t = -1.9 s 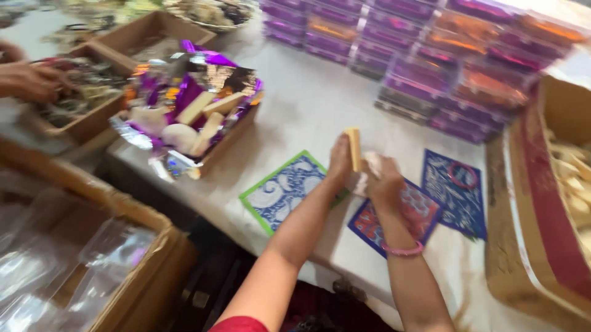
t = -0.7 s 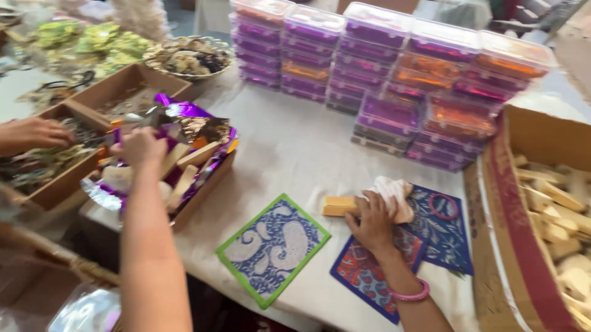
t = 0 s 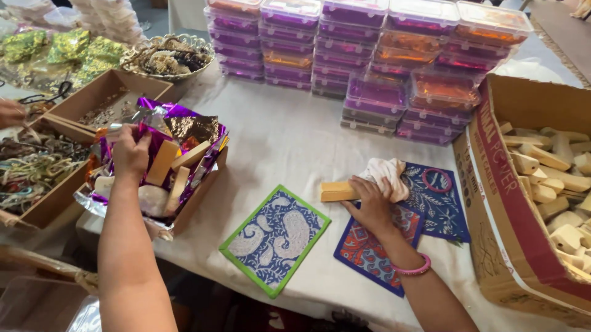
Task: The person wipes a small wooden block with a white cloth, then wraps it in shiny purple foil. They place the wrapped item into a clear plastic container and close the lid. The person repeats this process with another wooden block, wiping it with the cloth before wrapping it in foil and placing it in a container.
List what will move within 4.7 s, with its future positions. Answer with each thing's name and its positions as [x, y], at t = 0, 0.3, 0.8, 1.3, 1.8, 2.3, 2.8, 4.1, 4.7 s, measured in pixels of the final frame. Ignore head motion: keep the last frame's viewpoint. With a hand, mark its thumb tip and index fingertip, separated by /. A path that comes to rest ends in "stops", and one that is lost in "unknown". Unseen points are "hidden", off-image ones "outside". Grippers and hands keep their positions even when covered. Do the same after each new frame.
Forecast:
small wooden block: [339, 191] [339, 190] [337, 193] [343, 193] [374, 179] [378, 176] [374, 176] [355, 188] [341, 190]
shiny purple foil sheet: [151, 143] [153, 141] [155, 138] [242, 106] [351, 165] [345, 164] [337, 183] [338, 174] [339, 170]
left hand: [148, 133]/[141, 131] [149, 127]/[144, 128] [144, 114]/[139, 114] [267, 111]/[272, 105] [343, 159]/[342, 158] [351, 216]/[343, 196] [333, 200]/[330, 177] [337, 216]/[334, 184] [336, 205]/[336, 182]
right hand: [343, 203]/[350, 181] [343, 202]/[350, 181] [342, 204]/[349, 181] [348, 204]/[355, 180] [375, 187]/[389, 173] [365, 200]/[363, 188] [375, 184]/[385, 174] [362, 196]/[371, 186] [349, 203]/[359, 185]

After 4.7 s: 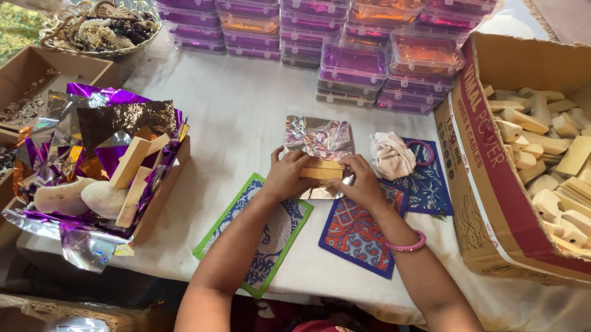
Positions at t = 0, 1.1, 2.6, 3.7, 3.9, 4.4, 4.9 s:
small wooden block: [322, 170] [330, 160] hidden hidden hidden hidden hidden
left hand: [318, 186]/[315, 161] [315, 164]/[314, 160] [328, 179]/[324, 162] [321, 175]/[318, 161] [319, 170]/[316, 162] [321, 168]/[314, 163] [317, 158]/[313, 157]
right hand: [331, 183]/[341, 163] [338, 167]/[339, 160] [331, 172]/[322, 148] [329, 175]/[331, 165] [328, 171]/[331, 163] [338, 149]/[348, 135] [324, 177]/[326, 159]

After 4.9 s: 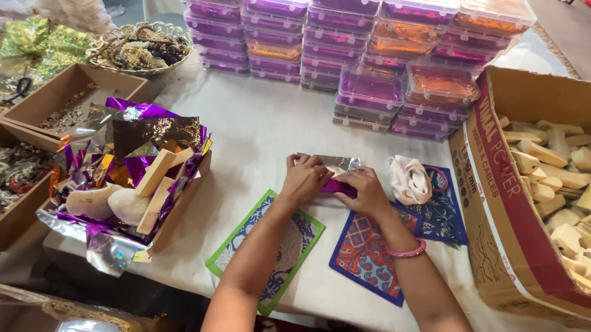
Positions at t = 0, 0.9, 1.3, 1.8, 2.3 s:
left hand: [330, 176]/[325, 175] [333, 189]/[326, 180] [334, 192]/[328, 180] [335, 186]/[330, 179] [332, 181]/[329, 175]
right hand: [336, 195]/[339, 177] [356, 176]/[354, 174] [345, 181]/[345, 164] [340, 189]/[340, 169] [345, 189]/[340, 169]

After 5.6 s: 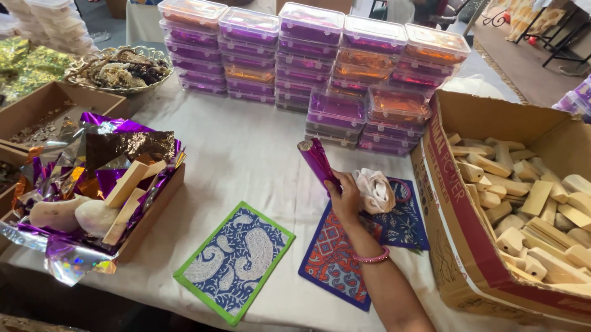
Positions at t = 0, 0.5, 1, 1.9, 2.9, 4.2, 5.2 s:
shiny purple foil sheet: [319, 165] [325, 168] [342, 163] [291, 176] [298, 185] [309, 154] [309, 154]
clear plastic container with hinged lid: hidden [236, 221] [288, 175] [297, 181] [298, 183] [294, 167] [310, 158]
right hand: [326, 181]/[332, 170] [329, 181]/[337, 171] [342, 174]/[351, 167] [304, 183]/[301, 170] [303, 186]/[304, 175] [300, 183]/[303, 169] [575, 237]/[550, 211]

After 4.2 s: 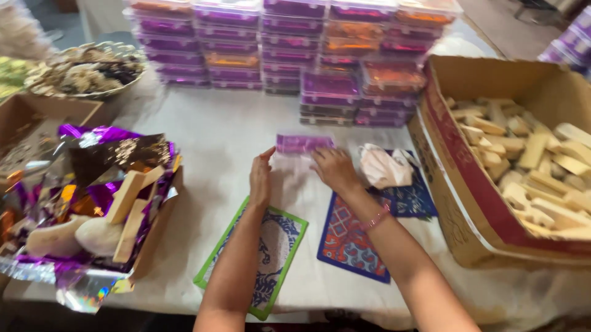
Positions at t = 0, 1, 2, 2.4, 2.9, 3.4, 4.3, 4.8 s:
white cloth: [385, 167] [385, 167] [385, 167] [385, 167] [385, 167] [382, 166] [318, 168] [319, 180]
clear plastic container with hinged lid: [304, 152] [319, 139] stops
small wooden block: hidden hidden hidden hidden [499, 146] [305, 175] [300, 163] [299, 163]
small wooden block: hidden hidden hidden hidden [517, 162] [329, 185] [329, 185] hidden
left hand: [260, 155]/[272, 147] [274, 160]/[288, 167] [277, 162]/[290, 169] [278, 159]/[290, 166] [329, 187]/[316, 158] [314, 186]/[305, 158] [303, 169]/[306, 157] [302, 174]/[304, 160]
right hand: [311, 168]/[313, 153] [575, 195]/[550, 173] [525, 195]/[532, 189] [545, 201]/[549, 191] [510, 190]/[532, 180] [356, 163]/[377, 143] [306, 232]/[315, 209] outside

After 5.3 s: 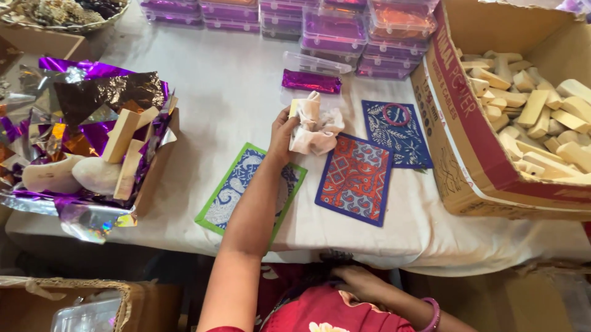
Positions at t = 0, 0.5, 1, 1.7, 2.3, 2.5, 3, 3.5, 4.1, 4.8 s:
white cloth: [315, 126] [317, 124] [324, 128] [311, 117] [311, 107] [328, 98] [327, 114] [326, 113] [321, 114] [312, 103]
small wooden block: [295, 108] [297, 106] [305, 110] [285, 113] [301, 121] [308, 125] [306, 113] [313, 120] [284, 129] hidden
small wooden block: hidden hidden hidden hidden hidden hidden hidden hidden [319, 110] [301, 119]
left hand: [298, 119]/[299, 106] [300, 117]/[299, 104] [309, 118]/[309, 105] [296, 115]/[300, 103] [301, 115]/[310, 109] [307, 116]/[308, 102] [308, 116]/[307, 105] [319, 127]/[314, 109] [316, 127]/[310, 103] [297, 107]/[298, 99]
right hand: [335, 289]/[335, 281] [414, 263]/[411, 267] unknown

